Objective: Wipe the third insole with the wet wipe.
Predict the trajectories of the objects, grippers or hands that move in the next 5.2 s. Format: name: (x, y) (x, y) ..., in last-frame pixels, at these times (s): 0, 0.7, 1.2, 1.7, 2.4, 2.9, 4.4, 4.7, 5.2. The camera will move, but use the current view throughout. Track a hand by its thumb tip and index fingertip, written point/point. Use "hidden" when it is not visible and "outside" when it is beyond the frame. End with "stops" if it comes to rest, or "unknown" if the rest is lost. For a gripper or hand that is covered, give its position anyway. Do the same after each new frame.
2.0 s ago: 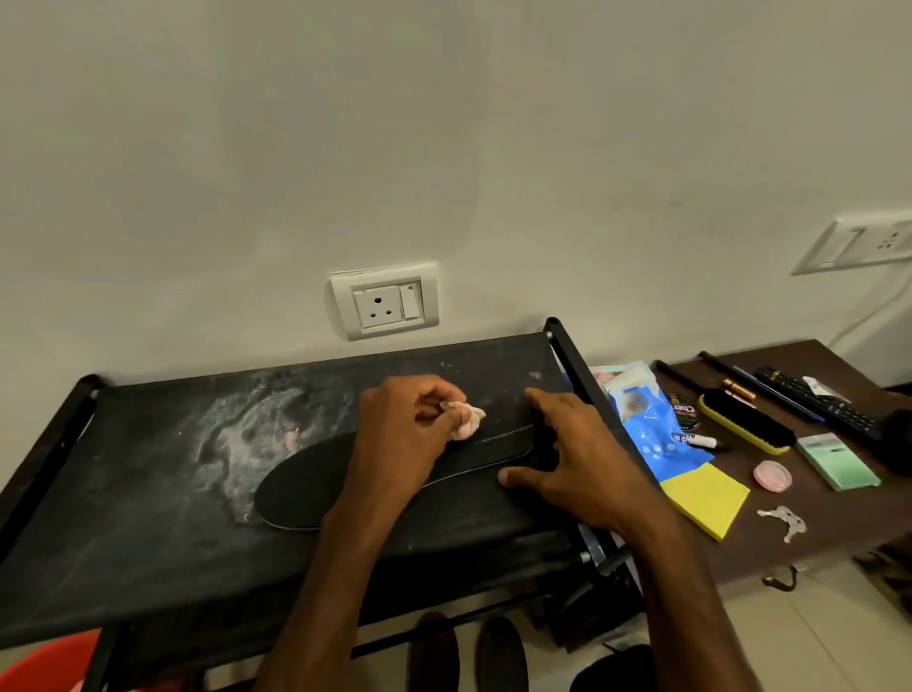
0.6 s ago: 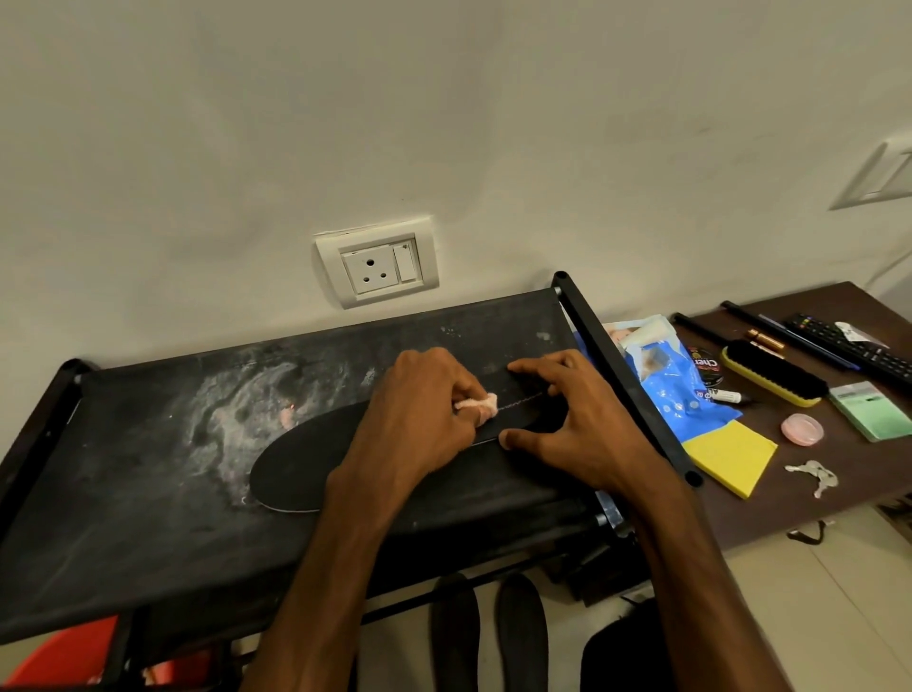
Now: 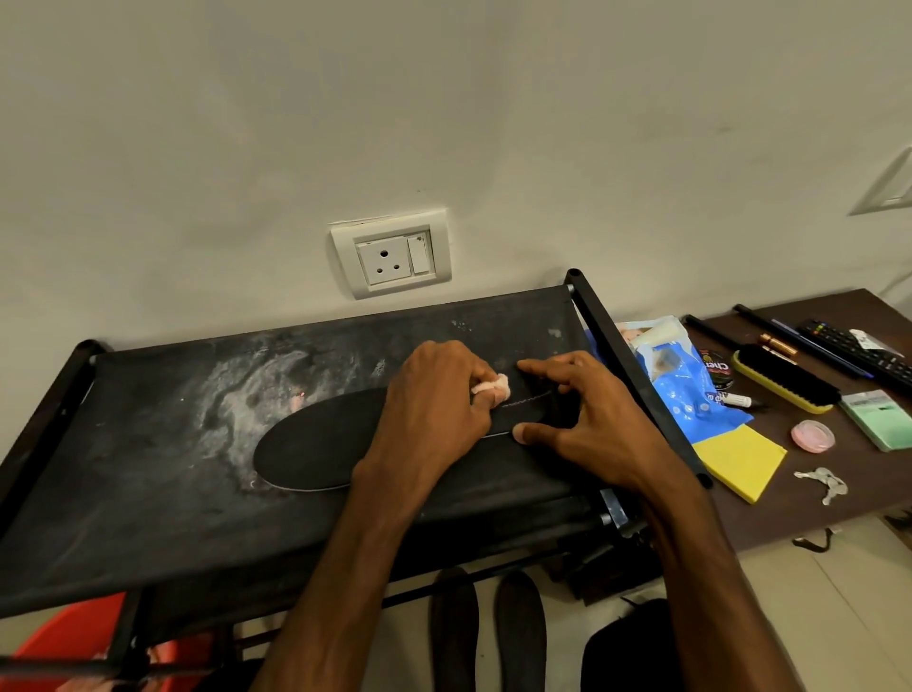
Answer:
crumpled wet wipe: (493, 388) (501, 395) (499, 371) (520, 394) (521, 379) (537, 396) (486, 388) (523, 380) (524, 377)
plain black insole: (399, 434) (398, 433) (396, 432) (398, 431) (397, 433) (398, 432) (409, 429) (413, 422) (409, 417)
left hand: (503, 386)/(503, 372) (509, 394)/(511, 378) (503, 364)/(498, 343) (527, 384)/(526, 370) (532, 370)/(531, 359) (553, 385)/(549, 374) (481, 358)/(486, 365) (411, 470)/(357, 381) (389, 475)/(322, 389)
right hand: (515, 429)/(523, 352) (517, 432)/(523, 356) (516, 430)/(522, 355) (517, 430)/(524, 357) (514, 430)/(522, 364) (517, 431)/(537, 340) (492, 392)/(487, 370) (534, 375)/(515, 361) (552, 381)/(525, 366)

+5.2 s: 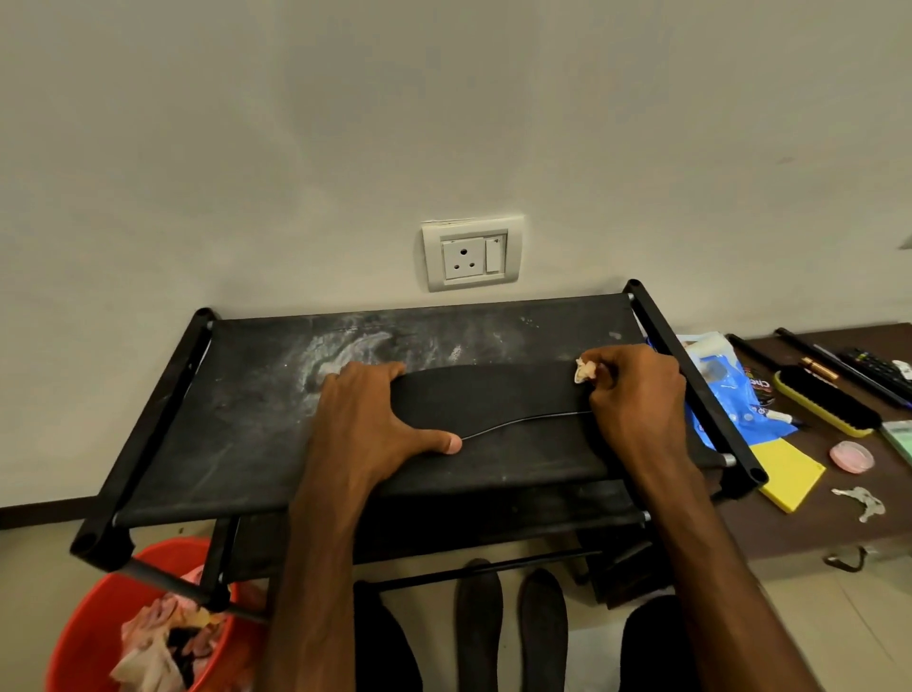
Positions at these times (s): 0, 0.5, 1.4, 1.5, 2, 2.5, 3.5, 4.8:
crumpled wet wipe: (584, 371) (417, 396) (467, 408) (526, 391) (551, 402) (389, 420) (506, 366) (560, 327)
plain black insole: (482, 397) (492, 396) (454, 399) (468, 398) (474, 399) (488, 396) (471, 402) (494, 354)
left hand: (468, 442)/(404, 366) (438, 436)/(392, 368) (444, 442)/(399, 367) (446, 444)/(400, 368) (453, 446)/(405, 369) (396, 445)/(391, 360) (405, 446)/(385, 363) (465, 365)/(464, 368)
right hand: (611, 377)/(586, 361) (439, 407)/(419, 400) (492, 415)/(461, 401) (554, 398)/(522, 381) (567, 414)/(543, 399) (417, 442)/(380, 428) (528, 369)/(497, 360) (551, 324)/(562, 301)

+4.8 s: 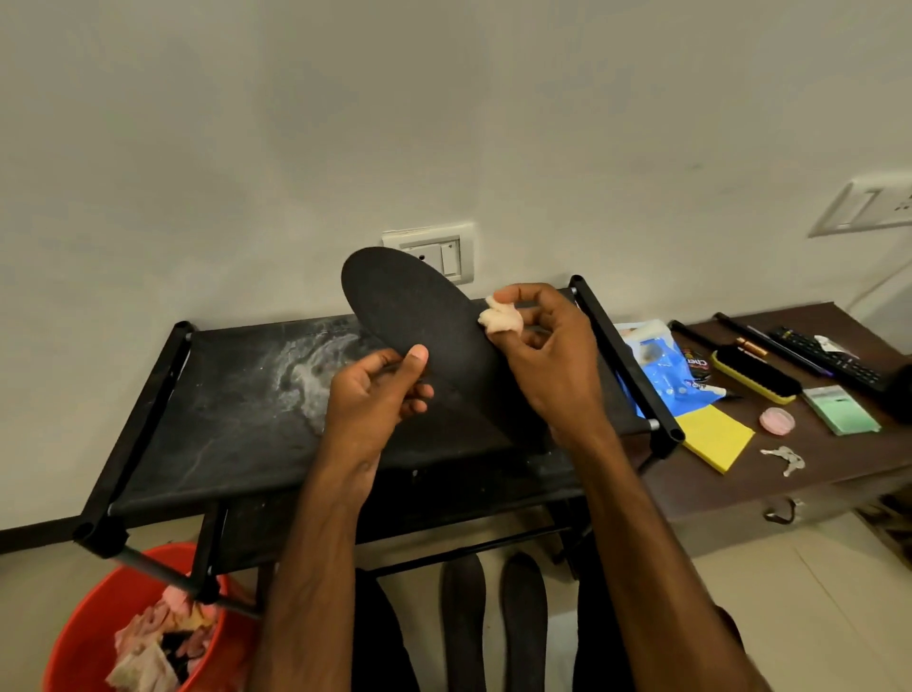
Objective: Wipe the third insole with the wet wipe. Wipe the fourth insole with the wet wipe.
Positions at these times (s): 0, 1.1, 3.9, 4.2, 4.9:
crumpled wet wipe: (500, 317) (513, 592) hidden (433, 593) (348, 574)
plain black insole: (445, 342) (454, 566) (405, 622) stops
left hand: (421, 354)/(422, 358) (416, 546)/(378, 510) (460, 578)/(444, 581) (454, 549)/(441, 537) (343, 584)/(327, 592)
right hand: (492, 315)/(501, 294) (500, 608)/(502, 614) unknown

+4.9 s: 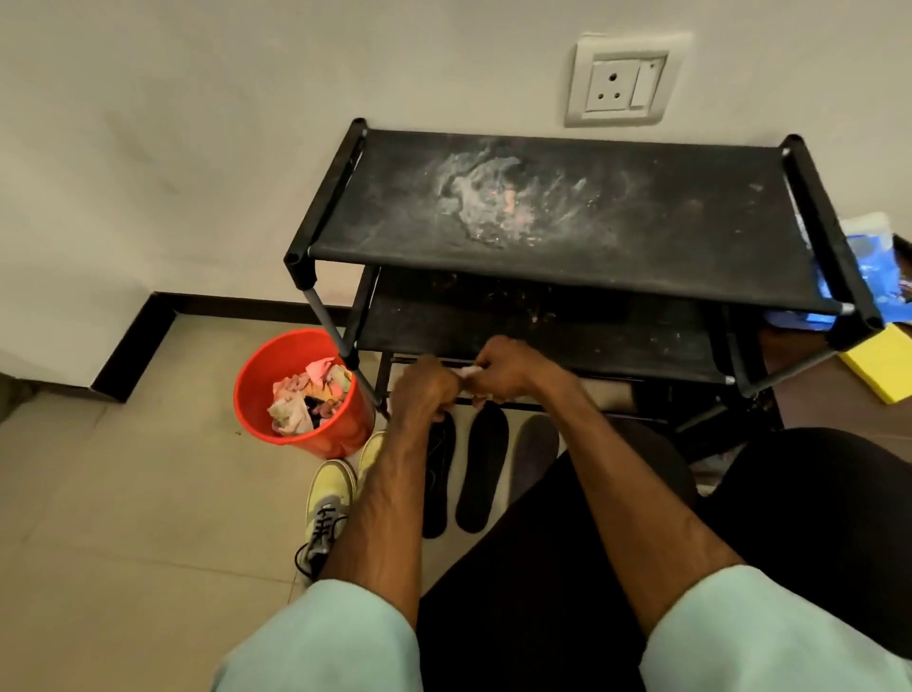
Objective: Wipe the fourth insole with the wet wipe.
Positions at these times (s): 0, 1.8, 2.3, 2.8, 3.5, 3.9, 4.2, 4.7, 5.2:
crumpled wet wipe: (469, 374) hidden hidden (421, 403) (448, 268) (713, 65) (766, 118) (709, 169) (642, 165)
black insole with wavy chalk lines: (437, 474) hidden hidden (402, 440) (357, 213) (647, 44) (696, 150) (680, 215) (641, 223)

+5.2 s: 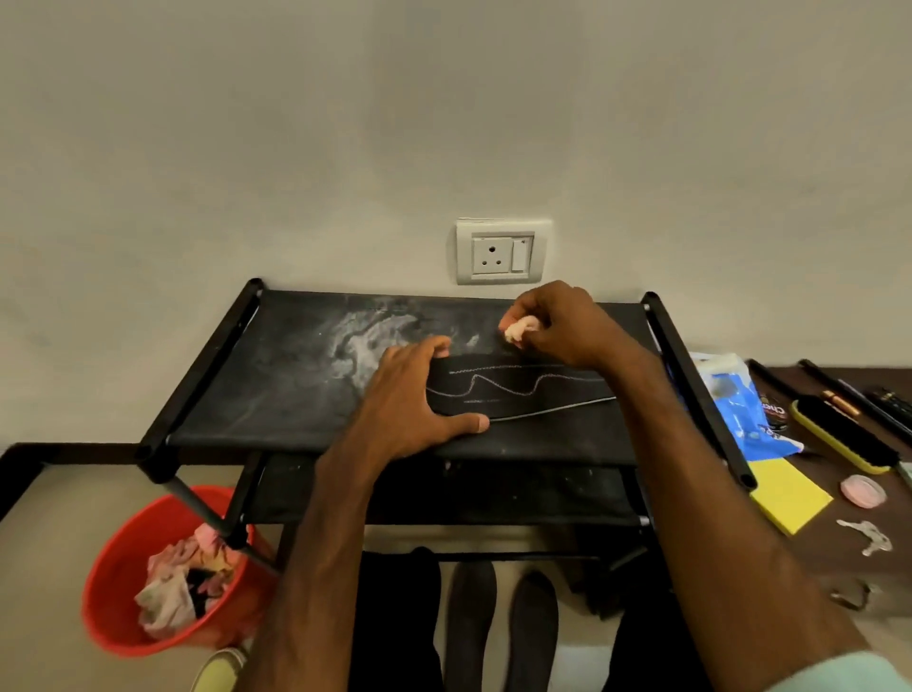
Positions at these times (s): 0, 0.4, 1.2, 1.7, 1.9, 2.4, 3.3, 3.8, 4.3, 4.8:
crumpled wet wipe: (522, 330) (474, 350) (445, 358) (432, 375) (427, 375) (436, 376) (444, 378) (450, 382) (452, 388) (458, 392)
left hand: (487, 421)/(448, 341) (449, 358)/(440, 338) (444, 389)/(426, 335) (471, 424)/(429, 327) (471, 425)/(429, 330) (469, 428)/(427, 333) (468, 429)/(429, 337) stops
right hand: (522, 337)/(505, 329) (465, 353)/(458, 341) (455, 357)/(432, 347) (432, 376)/(420, 364) (440, 375)/(421, 366) (450, 374)/(423, 365) (450, 382)/(420, 379) (442, 388)/(418, 386) (446, 391)/(421, 392) (450, 402)/(432, 402)

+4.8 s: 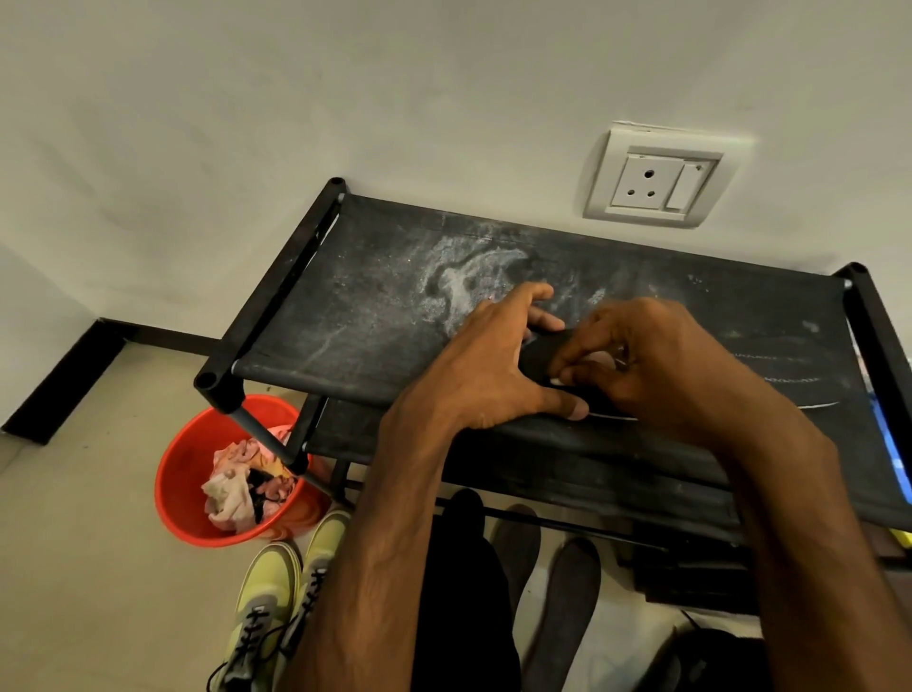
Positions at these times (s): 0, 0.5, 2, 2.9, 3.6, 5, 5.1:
crumpled wet wipe: (584, 367) (581, 339) (584, 364) (608, 359) (625, 375) (625, 316) (611, 314)
left hand: (584, 416)/(551, 290) (589, 415)/(552, 290) (585, 415)/(555, 296) (585, 415)/(558, 304) (585, 413)/(562, 309) (613, 405)/(578, 295) (614, 406)/(567, 280)
right hand: (568, 376)/(548, 373) (569, 340)/(541, 328) (562, 371)/(546, 367) (588, 371)/(577, 364) (602, 387)/(600, 381) (625, 302)/(619, 271) (614, 306)/(605, 279)

